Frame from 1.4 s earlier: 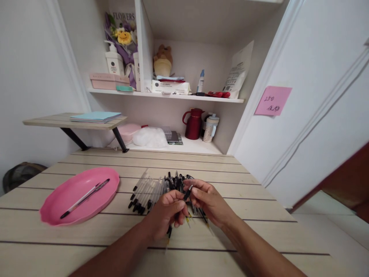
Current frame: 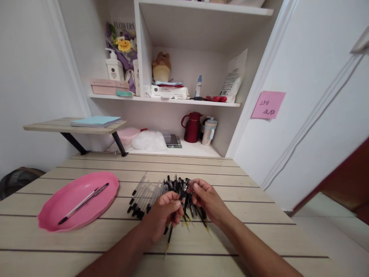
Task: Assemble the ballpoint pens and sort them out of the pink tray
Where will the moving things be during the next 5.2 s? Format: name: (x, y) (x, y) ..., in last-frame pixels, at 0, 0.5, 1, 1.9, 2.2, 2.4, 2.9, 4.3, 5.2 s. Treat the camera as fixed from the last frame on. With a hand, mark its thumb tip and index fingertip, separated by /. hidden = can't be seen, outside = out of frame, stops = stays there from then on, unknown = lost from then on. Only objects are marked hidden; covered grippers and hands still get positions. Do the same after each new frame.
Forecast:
clear ballpoint pen with black grip: (178, 208) (166, 203) (164, 204) (170, 208) (171, 209) (172, 210) (176, 208) (144, 178) (84, 212)
black and clear pen cap: hidden hidden hidden (194, 185) (199, 183) (193, 188) (191, 195) (155, 168) hidden
left hand: (180, 202)/(180, 202) (169, 189)/(171, 192) (168, 188)/(169, 191) (180, 202)/(179, 205) (182, 203)/(180, 207) (182, 204)/(181, 208) (184, 211)/(186, 210) (145, 178)/(149, 181) (134, 182)/(132, 185)
right hand: (193, 187)/(191, 189) (194, 199)/(192, 201) (196, 196)/(195, 197) (194, 191)/(194, 192) (196, 186)/(197, 187) (191, 192)/(193, 191) (194, 197)/(190, 184) (194, 192)/(192, 187) (198, 187)/(196, 187)

